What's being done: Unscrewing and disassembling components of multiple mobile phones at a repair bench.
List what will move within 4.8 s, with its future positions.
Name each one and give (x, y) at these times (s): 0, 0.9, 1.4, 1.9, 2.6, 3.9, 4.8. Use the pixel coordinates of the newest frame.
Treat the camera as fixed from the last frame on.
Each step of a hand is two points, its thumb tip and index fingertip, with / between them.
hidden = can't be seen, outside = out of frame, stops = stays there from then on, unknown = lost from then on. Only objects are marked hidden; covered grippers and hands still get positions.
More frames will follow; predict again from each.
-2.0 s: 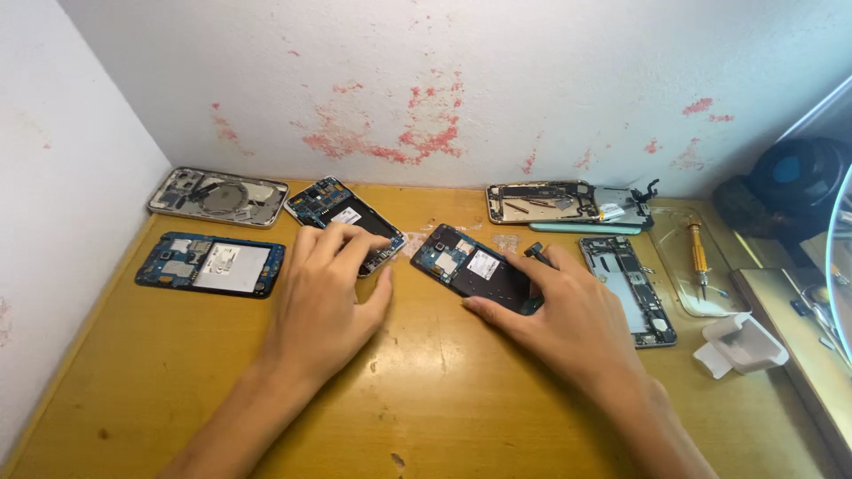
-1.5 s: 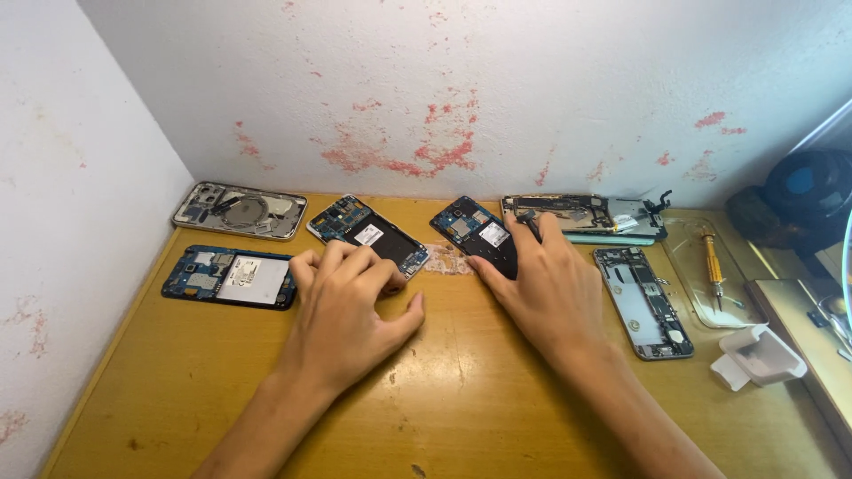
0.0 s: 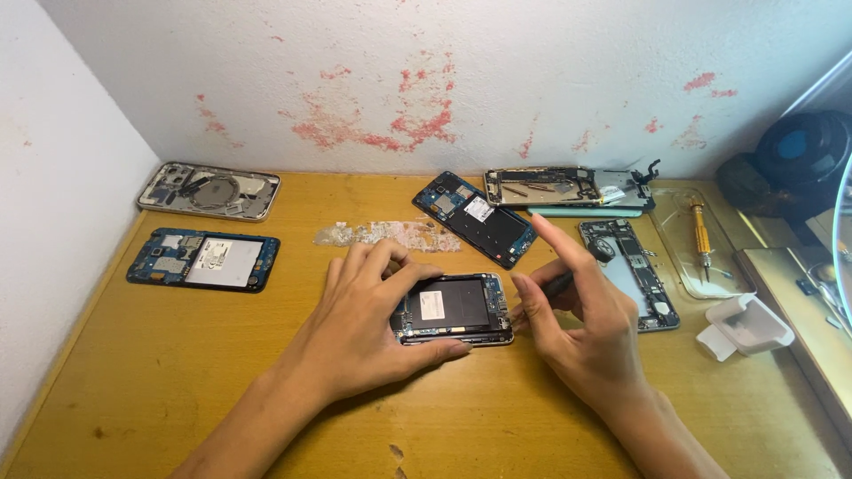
black precision screwdriver: (559, 282) (557, 289) (557, 290) (546, 309) (554, 291) (544, 294) (547, 298)
right hand: (519, 280)/(541, 217) (513, 283)/(535, 224) (511, 282)/(532, 230) (488, 295)/(533, 235) (518, 278)/(537, 234) (525, 296)/(549, 250) (527, 298)/(552, 265)

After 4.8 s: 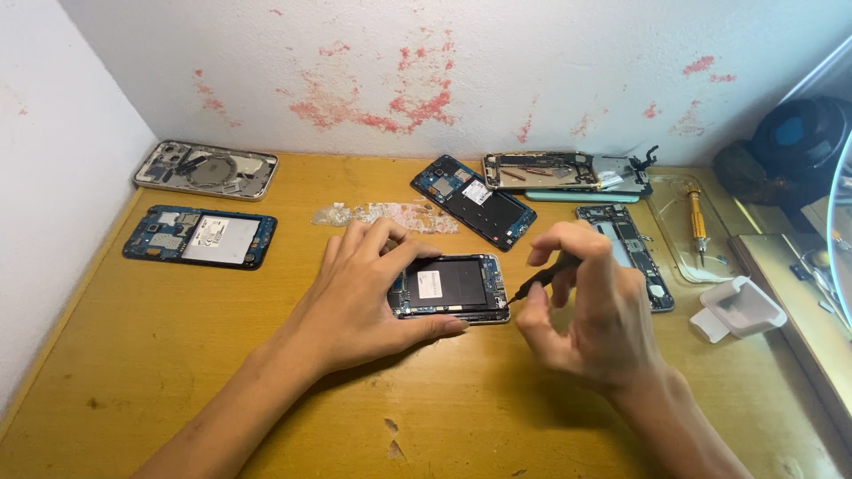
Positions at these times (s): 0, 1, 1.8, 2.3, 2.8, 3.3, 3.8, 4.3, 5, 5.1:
black precision screwdriver: (546, 275) (554, 275) (551, 273) (552, 271) (548, 273) (549, 271) (548, 277) (546, 272) (546, 262) (528, 270)
left hand: (456, 337)/(436, 259) (457, 335)/(437, 256) (457, 337)/(433, 259) (458, 336)/(435, 259) (458, 336)/(435, 258) (457, 338)/(436, 260) (457, 338)/(436, 261) (456, 338)/(435, 260) (473, 334)/(454, 271) (472, 322)/(458, 291)
right hand: (526, 277)/(551, 242) (529, 264)/(566, 239) (534, 282)/(565, 235) (524, 273)/(561, 231) (521, 280)/(552, 236) (522, 278)/(560, 230) (519, 277)/(548, 242) (520, 276)/(552, 230) (517, 265)/(560, 224) (507, 272)/(551, 231)

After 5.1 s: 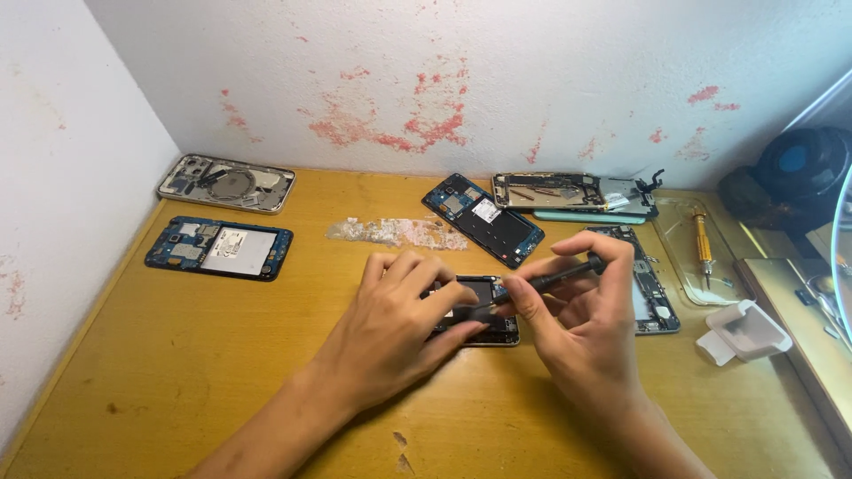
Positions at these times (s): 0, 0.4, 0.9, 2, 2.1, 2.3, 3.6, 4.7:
black precision screwdriver: (535, 286) (567, 280) (561, 282) (561, 283) (558, 283) stops
left hand: (480, 336)/(466, 305) (471, 331)/(461, 271) (476, 353)/(449, 277) stops
right hand: (515, 288)/(559, 249) (545, 267)/(598, 222) (537, 269)/(578, 229) (537, 270)/(575, 233) (527, 272)/(559, 238) (537, 261)/(551, 231) (554, 262)/(559, 206) (564, 269)/(559, 208)

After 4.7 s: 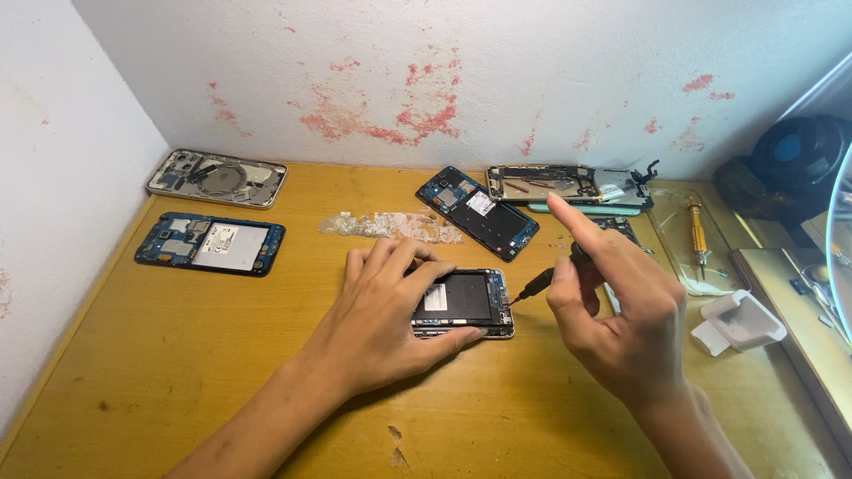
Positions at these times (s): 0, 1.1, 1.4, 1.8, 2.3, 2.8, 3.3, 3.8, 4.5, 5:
black precision screwdriver: (551, 274) (554, 276) (555, 275) (557, 273) (542, 271) (566, 262) (562, 262) (562, 263) (552, 267) (552, 270)
left hand: (475, 344)/(447, 270) (477, 344)/(448, 270) (479, 343)/(450, 269) (479, 343)/(447, 271) (473, 332)/(458, 274) (469, 326)/(458, 288) (475, 338)/(449, 273) (475, 339)/(449, 274) (476, 349)/(458, 280) (476, 348)/(458, 280)
right hand: (562, 260)/(557, 198) (566, 254)/(560, 200) (566, 253)/(563, 200) (570, 258)/(562, 200) (522, 272)/(562, 219) (552, 249)/(593, 197) (545, 254)/(575, 201) (544, 253)/(575, 202) (561, 246)/(560, 192) (551, 250)/(563, 195)

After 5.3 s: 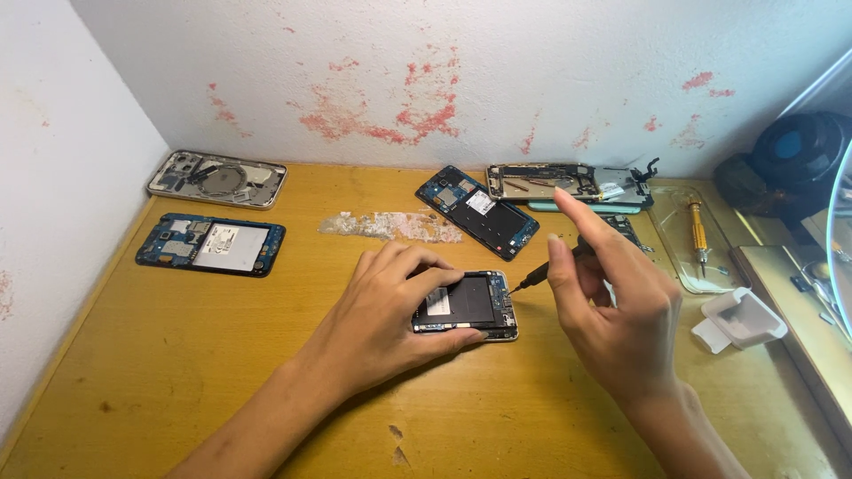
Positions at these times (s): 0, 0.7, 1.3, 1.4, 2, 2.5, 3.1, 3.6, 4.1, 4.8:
left hand: (475, 345)/(455, 277) (474, 345)/(454, 278) (474, 346)/(456, 277) (473, 346)/(455, 279) (472, 345)/(455, 279) (472, 344)/(455, 279) (474, 344)/(457, 278) (473, 347)/(458, 282) (463, 323)/(450, 303) (475, 345)/(447, 282)
right hand: (557, 245)/(566, 190) (553, 247)/(567, 196) (559, 244)/(570, 187) (572, 253)/(571, 189) (572, 250)/(568, 192) (561, 243)/(574, 188) (556, 252)/(568, 190) (535, 263)/(591, 189) (519, 264)/(569, 195) (530, 254)/(569, 199)

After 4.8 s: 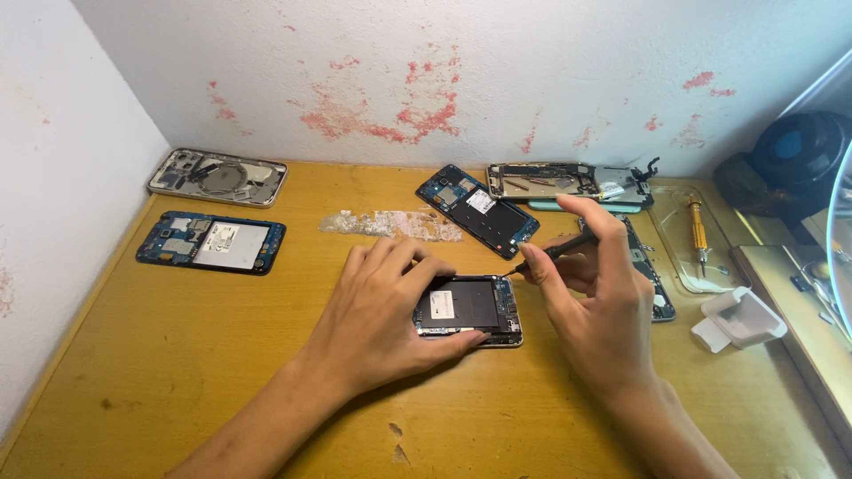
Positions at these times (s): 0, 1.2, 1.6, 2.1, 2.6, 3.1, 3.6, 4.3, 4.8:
opened phone with silver rim: (454, 311) (468, 328) stops
left hand: (475, 343)/(447, 281) (475, 382)/(470, 299) (475, 376)/(468, 292) (479, 374)/(470, 290) stops
right hand: (530, 252)/(569, 197) (553, 242)/(558, 189) (576, 242)/(575, 184) (570, 232)/(582, 182) (567, 239)/(591, 183) (586, 237)/(593, 180) (583, 239)/(594, 180) (570, 236)/(588, 183) (601, 236)/(597, 181)

